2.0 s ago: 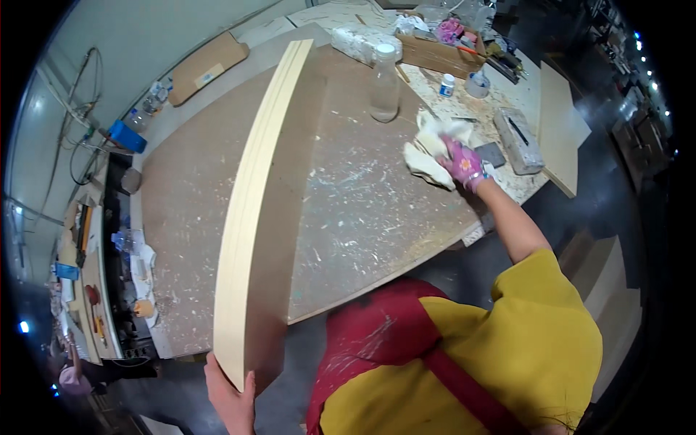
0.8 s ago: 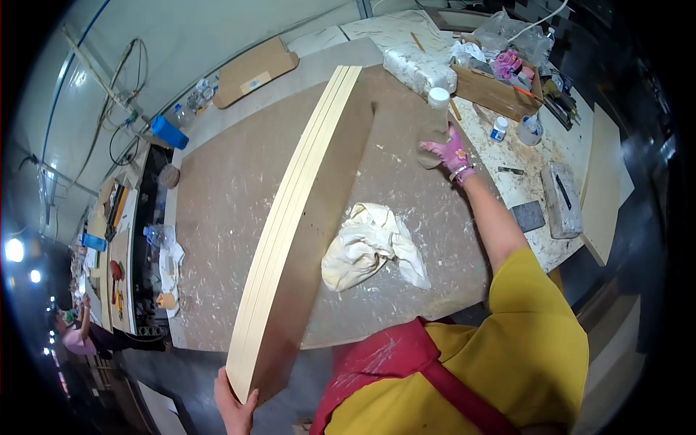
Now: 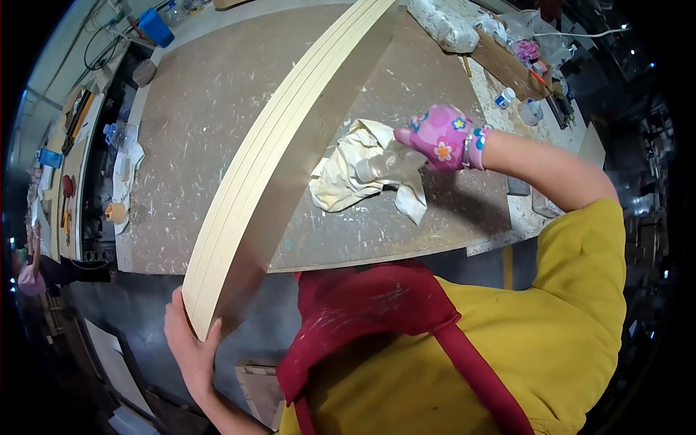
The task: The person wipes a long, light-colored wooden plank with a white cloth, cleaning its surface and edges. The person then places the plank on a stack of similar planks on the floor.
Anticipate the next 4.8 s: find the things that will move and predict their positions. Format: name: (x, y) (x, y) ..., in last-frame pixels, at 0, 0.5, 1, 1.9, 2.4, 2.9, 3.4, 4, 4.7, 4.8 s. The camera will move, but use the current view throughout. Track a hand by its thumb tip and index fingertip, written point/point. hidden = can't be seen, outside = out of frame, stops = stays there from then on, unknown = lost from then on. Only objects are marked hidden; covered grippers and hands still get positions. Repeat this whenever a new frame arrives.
stack of long light wooden planks: (272, 163) (264, 167) (260, 172) (250, 185) (274, 156) (279, 153) (279, 139) (262, 166) (225, 246) (225, 246)
white cloth: (361, 169) (361, 169) (361, 169) (361, 169) (361, 169) (361, 169) (361, 169) (378, 106) (157, 261) (154, 262)
clear plastic bottle with white cap: (396, 162) (400, 129) (401, 117) (446, 120) (423, 156) (468, 105) (468, 95) (479, 89) stops
left hand: (217, 325)/(180, 290) (218, 324)/(182, 288) (219, 324)/(183, 288) (223, 321)/(187, 289) (215, 322)/(181, 288) (221, 318)/(184, 286) (214, 327)/(176, 292) (222, 316)/(185, 286) (151, 310)/(123, 286) (136, 302)/(117, 279)
right hand: (428, 159)/(409, 136) (428, 117)/(412, 108) (417, 107)/(399, 101) (447, 133)/(431, 115) (449, 168)/(433, 137) (474, 113)/(478, 97) (462, 104)/(479, 89) (399, 113)/(392, 75) (149, 235)/(147, 244) (148, 233)/(147, 244)

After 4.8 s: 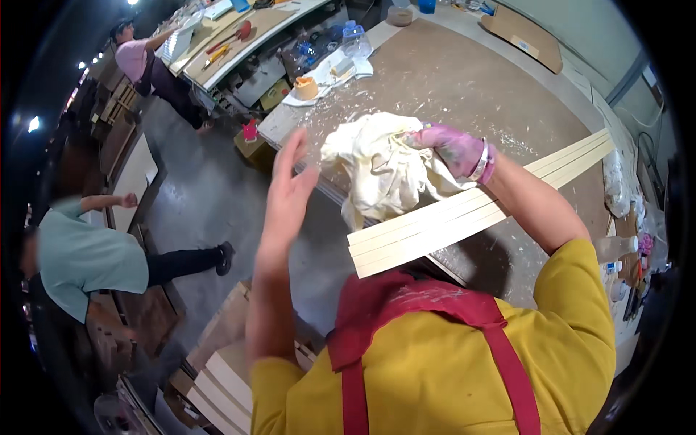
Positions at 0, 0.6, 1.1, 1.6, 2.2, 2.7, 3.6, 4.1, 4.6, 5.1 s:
stack of long light wooden planks: (468, 213) (427, 235) (454, 228) (466, 229) (461, 237) (462, 235) (467, 235) (472, 240) (462, 238) (444, 224)
white cloth: (378, 163) (302, 231) (357, 240) (351, 238) (354, 247) (354, 246) (363, 240) (348, 245) (359, 238) (355, 263)
left hand: (336, 174)/(320, 137) (289, 222)/(283, 211) (364, 234)/(360, 227) (377, 236)/(366, 221) (376, 257)/(360, 236) (382, 252)/(374, 232) (382, 249)/(375, 231) (353, 247)/(353, 236) (375, 239)/(369, 231) (380, 265)/(362, 250)
right hand: (410, 141)/(386, 145) (421, 267)/(390, 201) (443, 259)/(412, 202) (444, 263)/(422, 203) (438, 264)/(416, 205) (440, 265)/(417, 207) (441, 264)/(419, 206) (446, 269)/(422, 209) (442, 265)/(418, 205) (432, 260)/(407, 203)

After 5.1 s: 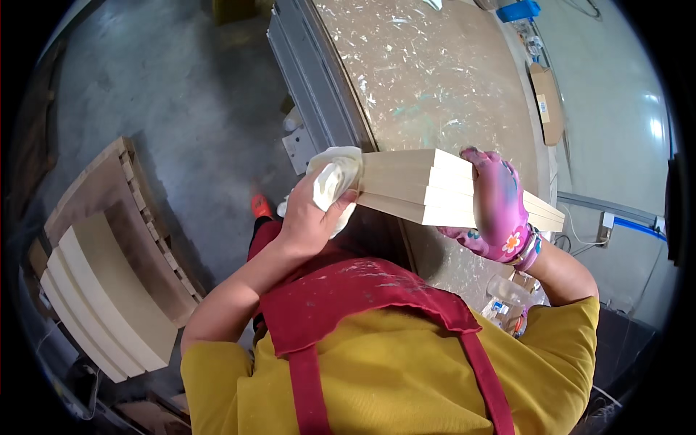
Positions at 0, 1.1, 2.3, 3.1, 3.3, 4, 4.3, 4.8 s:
stack of long light wooden planks: (448, 194) (469, 215) (453, 196) stops
white cloth: (335, 181) (411, 159) (351, 166) (361, 161) (356, 158) stops
left hand: (365, 200)/(347, 167) (419, 193)/(414, 168) (383, 172)/(373, 160) (392, 178)/(380, 156) (392, 164)/(380, 159) (386, 175)/(377, 159) (383, 179)/(376, 156) (390, 172)/(379, 156)

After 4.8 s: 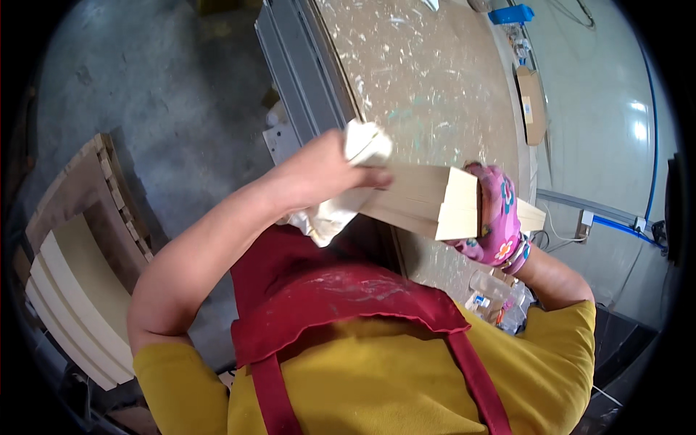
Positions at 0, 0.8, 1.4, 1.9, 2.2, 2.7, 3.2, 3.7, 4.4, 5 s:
stack of long light wooden planks: (455, 204) (435, 203) (433, 202) (434, 200) (433, 202) (448, 205) (458, 208) (453, 210) (436, 205) (451, 207)
white cloth: (359, 161) (304, 204) (307, 206) (310, 201) (312, 202) (331, 178) (401, 166) (392, 163) (319, 176) (365, 186)
left hand: (391, 180)/(377, 162) (330, 185)/(328, 176) (335, 183)/(334, 180) (335, 180)/(333, 179) (327, 182)/(328, 179) (367, 179)/(361, 158) (412, 189)/(405, 154) (402, 181)/(393, 151) (332, 160)/(332, 156) (364, 194)/(362, 179)

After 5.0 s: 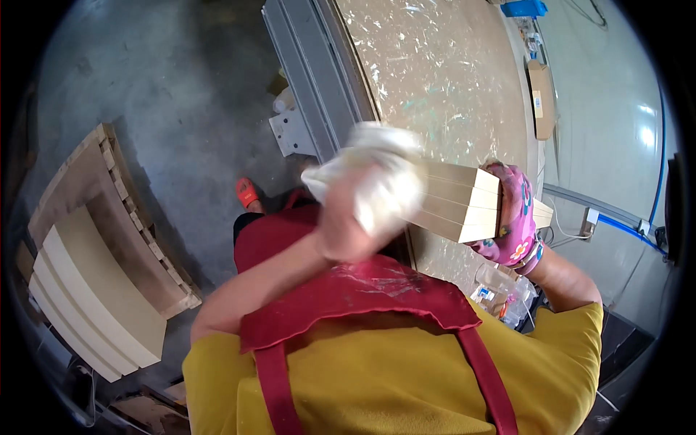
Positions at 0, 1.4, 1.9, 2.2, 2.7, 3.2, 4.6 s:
stack of long light wooden planks: (468, 204) (470, 208) (458, 201) (466, 200) (495, 207) (470, 202) (501, 182)
white cloth: (381, 179) (395, 152) (313, 185) (326, 205) (420, 184) (353, 142) (455, 244)
left hand: (379, 188)/(378, 172) (412, 176)/(404, 149) (334, 168)/(337, 169) (343, 178)/(351, 174) (414, 197)/(412, 167) (385, 152)/(372, 148) (431, 186)/(486, 142)
right hand: (462, 243)/(487, 165) (458, 245)/(481, 168) (460, 238)/(486, 163) (473, 238)/(498, 167) (482, 235)/(505, 177) (482, 236)/(506, 178) (509, 277)/(542, 265)

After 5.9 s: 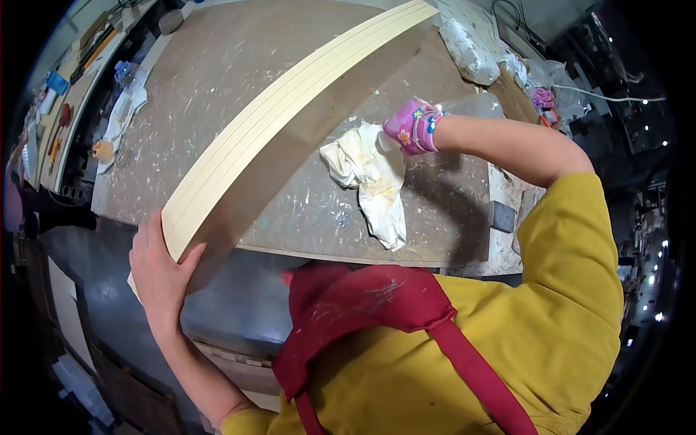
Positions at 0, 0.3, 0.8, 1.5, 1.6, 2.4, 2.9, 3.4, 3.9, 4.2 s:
stack of long light wooden planks: (277, 136) (268, 140) (268, 142) (273, 144) (274, 141) (289, 118) (301, 113) (299, 103) (267, 116) (213, 201)
white cloth: (370, 174) (370, 174) (370, 174) (370, 174) (370, 174) (370, 174) (370, 174) (370, 174) (382, 201) (283, 268)
clear plastic bottle with white cap: (451, 115) (449, 99) (447, 105) (461, 132) (461, 141) (473, 106) (481, 102) (481, 102) hidden hidden
left hand: (195, 249)/(160, 209) (196, 247)/(158, 207) (197, 247)/(159, 206) (196, 247)/(160, 206) (195, 246)/(159, 206) (192, 250)/(156, 208) (193, 253)/(157, 216) (215, 248)/(206, 235) (368, 166)/(356, 155) (279, 291)/(254, 271)
right hand: (411, 148)/(406, 138) (410, 132)/(407, 123) (406, 140)/(405, 128) (420, 157)/(418, 145) (416, 164)/(414, 151) (479, 81)/(480, 73) (464, 124)/(484, 106) (217, 228)/(200, 198) (227, 215)/(191, 179) (233, 211)/(188, 171)

